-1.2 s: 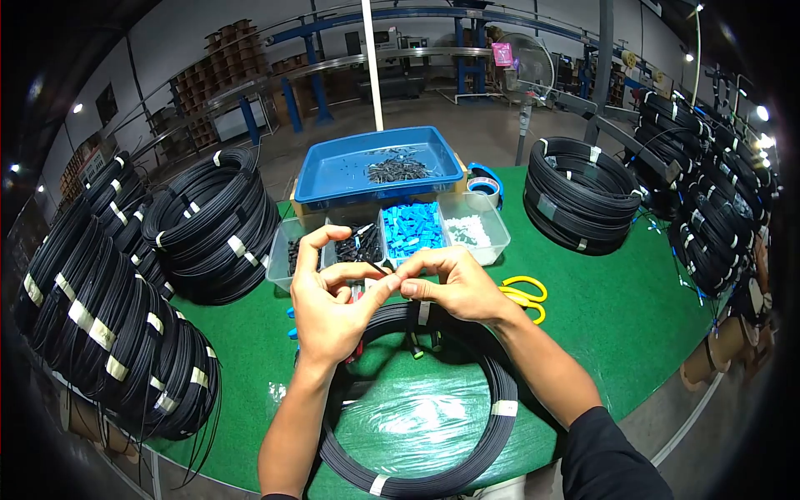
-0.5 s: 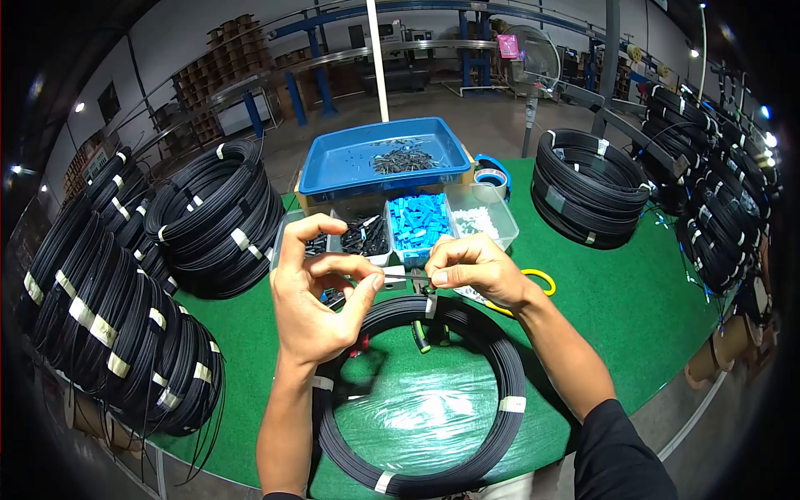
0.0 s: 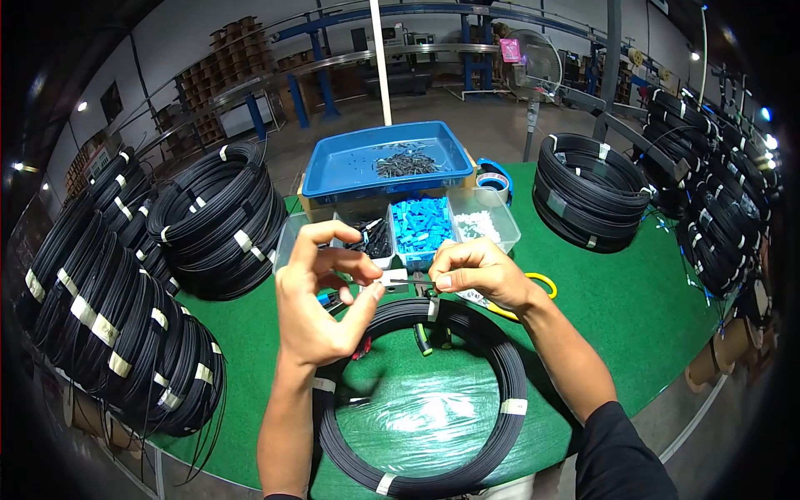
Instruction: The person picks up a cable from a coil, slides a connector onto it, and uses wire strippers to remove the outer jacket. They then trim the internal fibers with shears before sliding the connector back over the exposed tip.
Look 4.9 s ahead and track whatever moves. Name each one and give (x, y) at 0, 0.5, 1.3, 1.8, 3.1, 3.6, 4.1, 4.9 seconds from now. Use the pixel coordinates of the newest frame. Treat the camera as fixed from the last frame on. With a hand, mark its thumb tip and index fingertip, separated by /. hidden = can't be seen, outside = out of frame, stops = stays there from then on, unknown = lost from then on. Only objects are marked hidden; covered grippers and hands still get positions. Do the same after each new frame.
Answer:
thin black cable end: (412, 281) (414, 272) (395, 281) (397, 282) (426, 284) (422, 291) (424, 287) (428, 287)
left hand: (375, 286)/(351, 236) (347, 268)/(318, 227) (351, 281)/(329, 225) (341, 277)/(326, 227) (355, 300)/(350, 262) (385, 298)/(385, 265) (396, 300)/(399, 255) (391, 301)/(401, 263)
right hand: (439, 283)/(437, 288) (437, 279)/(440, 282) (420, 295)/(421, 287) (420, 296)/(422, 287) (449, 279)/(447, 286) (444, 285)/(446, 292) (449, 281)/(447, 291) (449, 281)/(448, 292)

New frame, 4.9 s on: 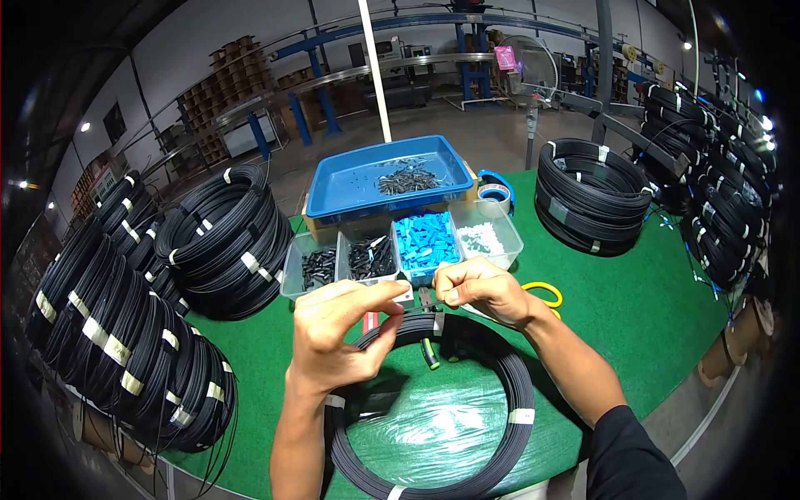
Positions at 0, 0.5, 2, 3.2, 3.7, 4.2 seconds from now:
thin black cable end: (430, 304) (417, 288) (413, 277) (420, 303) (429, 302) (433, 301)
left hand: (393, 319)/(400, 283) (331, 299)/(297, 238) (338, 300)/(324, 256) (387, 315)/(383, 274) (380, 315)/(381, 274) (370, 313)/(358, 264)
right hand: (450, 297)/(450, 307) (435, 301)/(439, 293) (429, 295)/(432, 290) (451, 294)/(453, 303) stops

